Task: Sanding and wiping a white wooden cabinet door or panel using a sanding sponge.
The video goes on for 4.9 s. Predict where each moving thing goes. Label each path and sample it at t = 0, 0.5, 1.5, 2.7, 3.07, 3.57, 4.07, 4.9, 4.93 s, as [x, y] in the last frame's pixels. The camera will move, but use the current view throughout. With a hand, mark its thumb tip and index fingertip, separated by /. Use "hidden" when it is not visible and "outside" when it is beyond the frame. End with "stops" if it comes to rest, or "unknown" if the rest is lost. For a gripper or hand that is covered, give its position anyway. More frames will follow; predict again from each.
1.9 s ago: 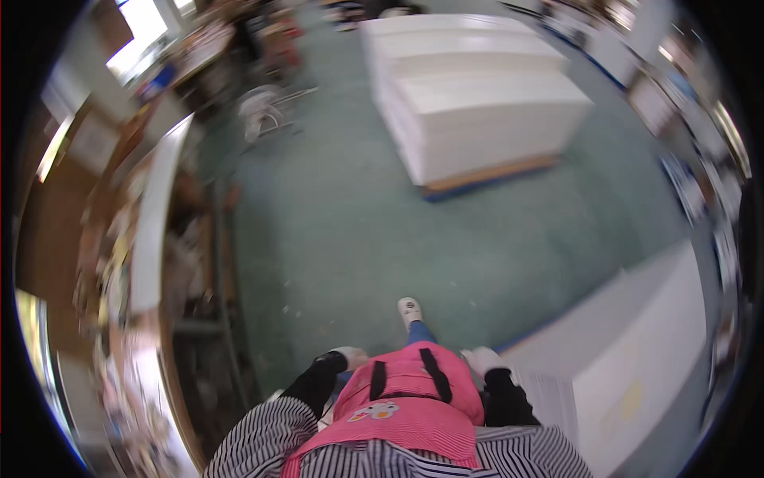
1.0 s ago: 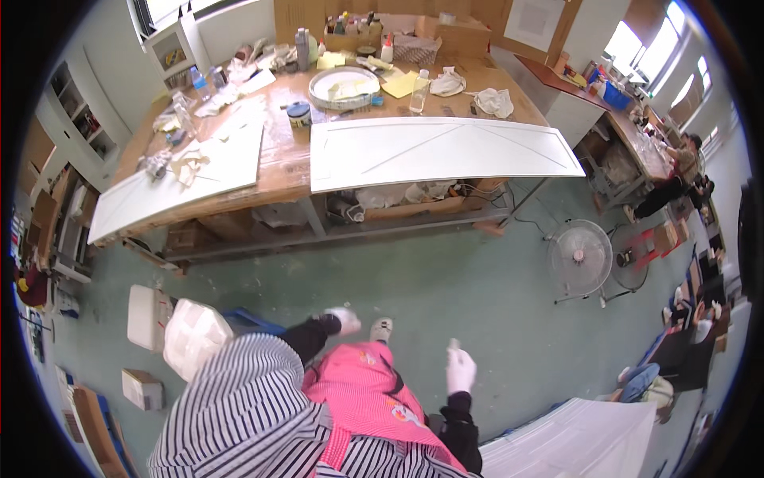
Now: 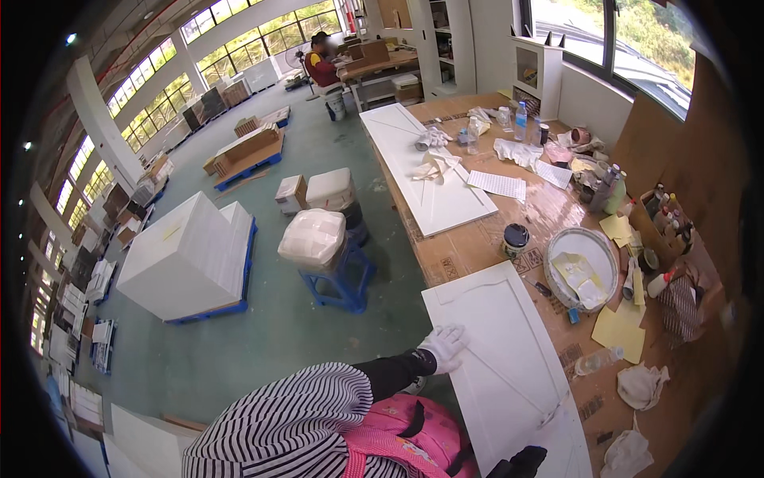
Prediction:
small scraper blade with black grip: [550, 416] [549, 392] [543, 339] [527, 328] [522, 322] [518, 301] [505, 281] [518, 277] [515, 277]
left hand: [458, 365]/[466, 340] [450, 303]/[436, 307] [489, 304]/[486, 280] [492, 308]/[492, 284] [480, 295]/[481, 270] unknown
right hand: [563, 406]/[557, 408] [566, 405]/[567, 410] [532, 348]/[536, 348] [525, 338]/[519, 340] [522, 333]/[518, 336] [517, 313]/[520, 310] [507, 292]/[510, 283] [513, 286]/[522, 275] [510, 288]/[518, 276]

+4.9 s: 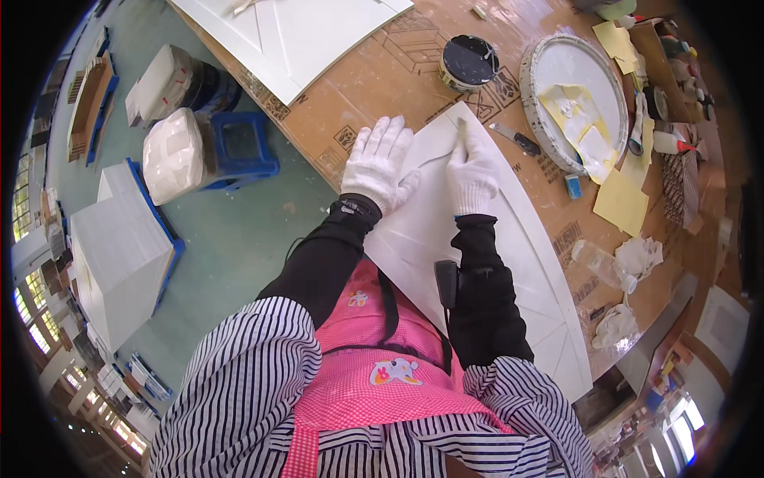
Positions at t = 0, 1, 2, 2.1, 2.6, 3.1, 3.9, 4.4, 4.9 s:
small scraper blade with black grip: [462, 130] [473, 174] [594, 300] [600, 308] stops
beige wiping cloth: [639, 258] [639, 258] [639, 258] [639, 258] [639, 258] [632, 254] [538, 265] [383, 227] [473, 143]
left hand: [413, 172]/[406, 130] [398, 159]/[394, 118] [360, 139]/[371, 123] [354, 139]/[363, 123] unknown
right hand: [455, 140]/[463, 117] [456, 191]/[467, 167] [567, 276]/[570, 270] [583, 291]/[585, 287] [626, 345]/[625, 343] [634, 253]/[645, 261] [547, 272]/[566, 278] [413, 227]/[423, 207] [453, 128]/[479, 108]

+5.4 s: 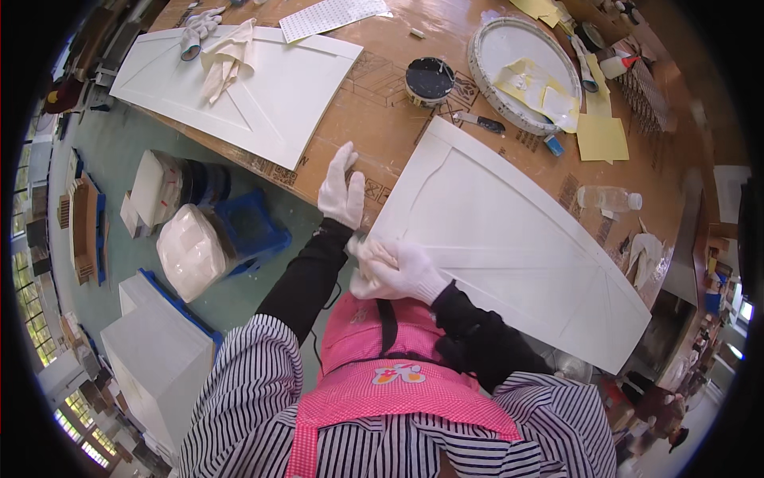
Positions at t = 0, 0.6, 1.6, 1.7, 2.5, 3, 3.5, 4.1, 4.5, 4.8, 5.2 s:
beige wiping cloth: [376, 268] [381, 290] [590, 274] [574, 260] [565, 250] [439, 232] [558, 279] [570, 283] [558, 316] [436, 250] [583, 337]
left hand: [358, 175]/[350, 148] [387, 192]/[372, 154] [382, 189]/[375, 147] [379, 188]/[372, 147] [358, 168]/[354, 134] [370, 166]/[362, 133] [362, 183]/[360, 146] [380, 172]/[363, 134] stops
right hand: [370, 266]/[370, 259] [392, 288]/[380, 264] [583, 244]/[584, 250] [567, 237]/[576, 243] [561, 236]/[570, 236] [434, 241]/[444, 232] [553, 263]/[571, 262] [567, 261]/[576, 256] [549, 308]/[565, 293] [412, 261]/[418, 239] [579, 323]/[587, 319]

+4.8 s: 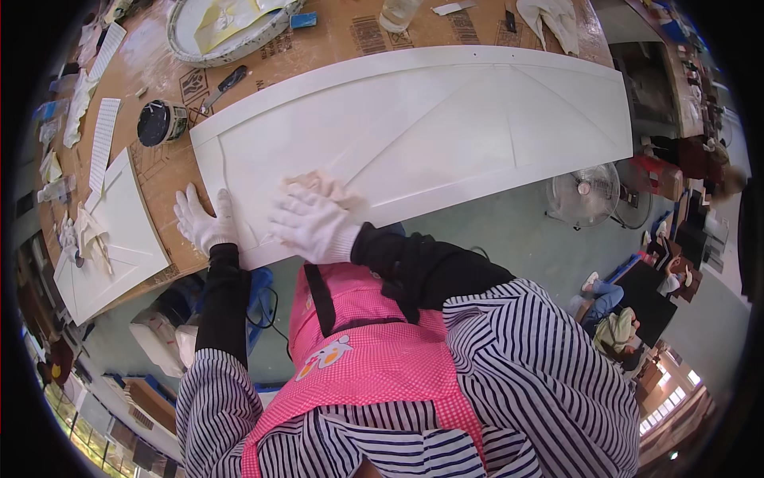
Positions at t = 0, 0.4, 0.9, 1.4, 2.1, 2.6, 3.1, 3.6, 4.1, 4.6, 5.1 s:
beige wiping cloth: [316, 203] [557, 146] [527, 127] [573, 107] [584, 130] [613, 146] [570, 97] [502, 57] [610, 69] [627, 82] [612, 76]
right hand: [289, 240]/[273, 222] [538, 136]/[544, 125] [513, 126]/[520, 104] [533, 93]/[537, 73] [571, 121]/[576, 121] [612, 133]/[613, 129] [559, 85]/[562, 80] [490, 69]/[484, 48] [605, 67]/[601, 60] [620, 73]/[616, 72] [602, 69]/[598, 67]

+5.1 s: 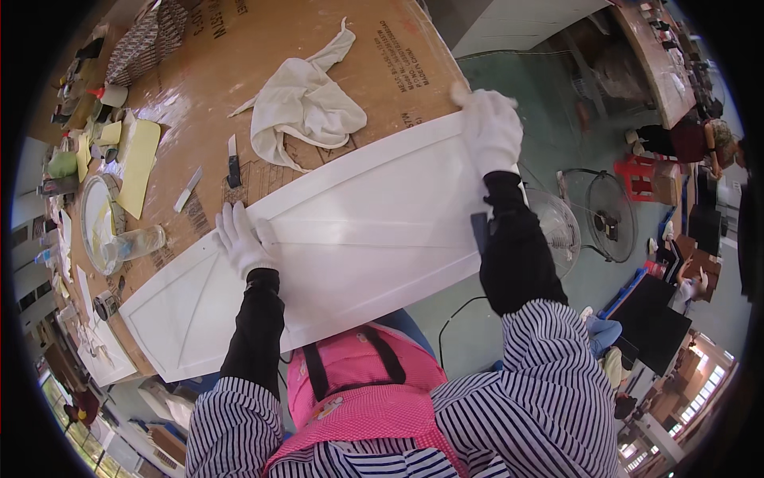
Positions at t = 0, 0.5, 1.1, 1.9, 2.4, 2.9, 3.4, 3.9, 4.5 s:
beige wiping cloth: [483, 114] [530, 228] [428, 218] [426, 218] [436, 255] [428, 236] [517, 224] [311, 202] [470, 131]
left hand: [260, 222]/[238, 204] [264, 217]/[240, 200] [258, 217]/[239, 201] [249, 220]/[237, 203] [249, 213]/[241, 196] [242, 213]/[231, 195] [240, 205]/[228, 189] [241, 204]/[229, 187] [240, 209]/[227, 193]
right hand: [458, 112]/[459, 109] [527, 231]/[530, 211] [404, 230]/[402, 217] [401, 227]/[398, 213] [417, 282]/[409, 266] [397, 250]/[401, 223] [495, 234]/[504, 220] [280, 229]/[280, 204] [435, 130]/[454, 107]

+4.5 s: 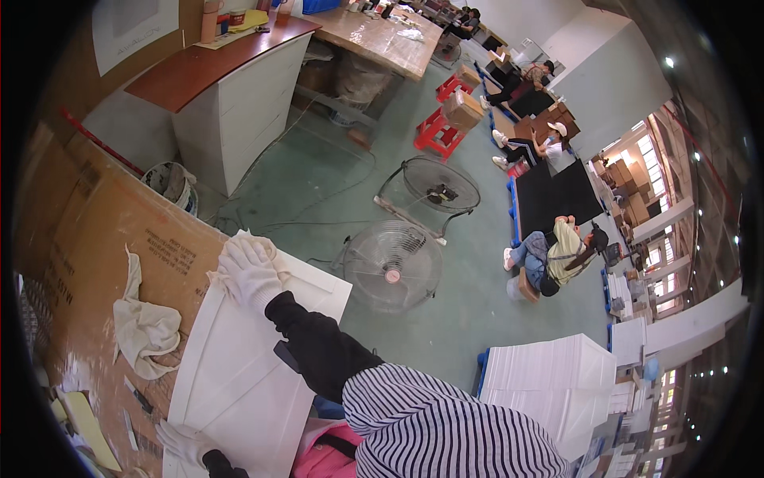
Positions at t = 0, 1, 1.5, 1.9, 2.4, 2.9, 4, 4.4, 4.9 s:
beige wiping cloth: [247, 261] [194, 397] [322, 286] [312, 317] stops
left hand: [175, 425]/[159, 419] [175, 423]/[158, 417] [175, 402]/[158, 396] [159, 322]/[142, 315] [156, 308]/[139, 300] [158, 326]/[141, 320] [159, 374]/[143, 372] [161, 388]/[145, 388] [168, 409]/[153, 411]
right hand: [227, 280]/[225, 254] [192, 431]/[181, 418] [305, 302]/[302, 281] [292, 331]/[289, 313] [292, 329]/[290, 312] [294, 330]/[288, 315] [297, 333]/[291, 315] stops

